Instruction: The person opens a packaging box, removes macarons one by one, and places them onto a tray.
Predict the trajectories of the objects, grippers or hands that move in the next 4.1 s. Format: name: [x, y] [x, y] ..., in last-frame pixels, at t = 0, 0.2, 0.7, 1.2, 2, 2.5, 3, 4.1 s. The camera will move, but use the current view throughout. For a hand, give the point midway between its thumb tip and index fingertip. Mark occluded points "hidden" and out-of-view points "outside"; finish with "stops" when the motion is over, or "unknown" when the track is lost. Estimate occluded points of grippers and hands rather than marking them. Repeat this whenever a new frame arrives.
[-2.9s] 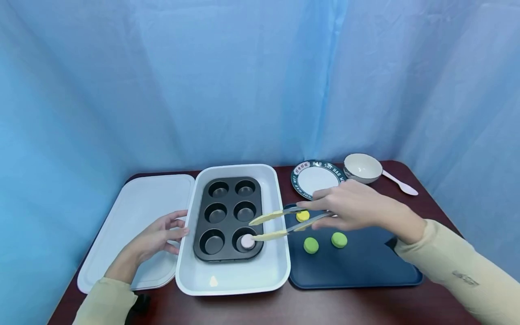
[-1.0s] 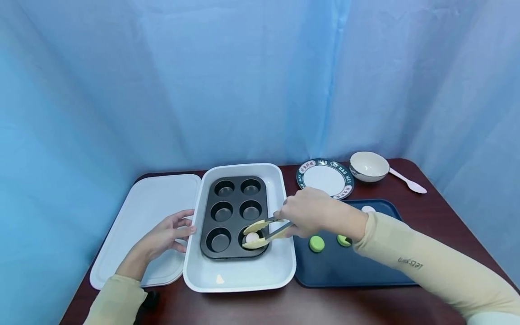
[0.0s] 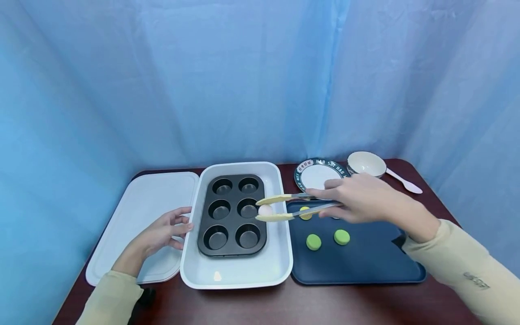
metal tongs with yellow tips: hidden [318, 206] [374, 216] [398, 230] [403, 239] [423, 246] [429, 240] [420, 222]
pale pink macaron: hidden [282, 208] [330, 211] [355, 219] [356, 223] [372, 234] stops

